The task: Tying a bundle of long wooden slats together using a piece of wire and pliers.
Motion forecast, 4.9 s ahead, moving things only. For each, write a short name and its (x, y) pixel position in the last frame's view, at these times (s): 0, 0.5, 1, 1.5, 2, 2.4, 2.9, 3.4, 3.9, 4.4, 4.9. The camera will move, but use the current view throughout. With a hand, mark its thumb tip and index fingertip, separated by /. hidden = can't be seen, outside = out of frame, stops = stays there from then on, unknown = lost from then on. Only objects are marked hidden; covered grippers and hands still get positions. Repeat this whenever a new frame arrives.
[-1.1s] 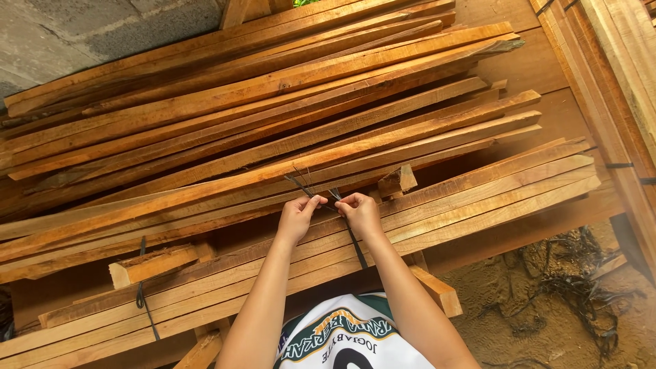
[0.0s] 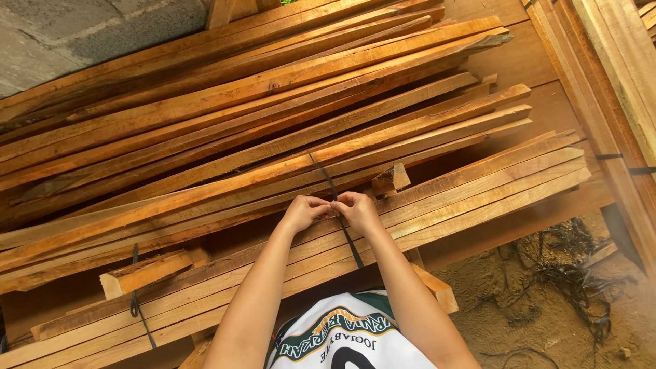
black tying strap: (336, 205) (338, 204) (339, 205) (337, 205) (337, 208) (336, 209) (337, 209) (338, 209) (336, 211) (338, 219) (331, 204)
left hand: (328, 211)/(331, 206) (337, 210)/(337, 205) (337, 210)/(336, 207) (334, 209)/(336, 207) (332, 209)/(334, 209) (332, 209)/(333, 208) (332, 208)/(334, 207) (331, 208)/(333, 207) (329, 210)/(331, 209) (317, 213)/(318, 212) (323, 205)/(323, 200)
right hand: (333, 206)/(333, 206) (336, 199)/(336, 206) (335, 199)/(337, 201) (338, 211)/(331, 206) (341, 209)/(340, 210) (337, 213)/(337, 211) (339, 213)/(342, 199) (325, 221)/(338, 205) (342, 213)/(344, 212) (350, 229)/(353, 228) (333, 205)/(332, 207)

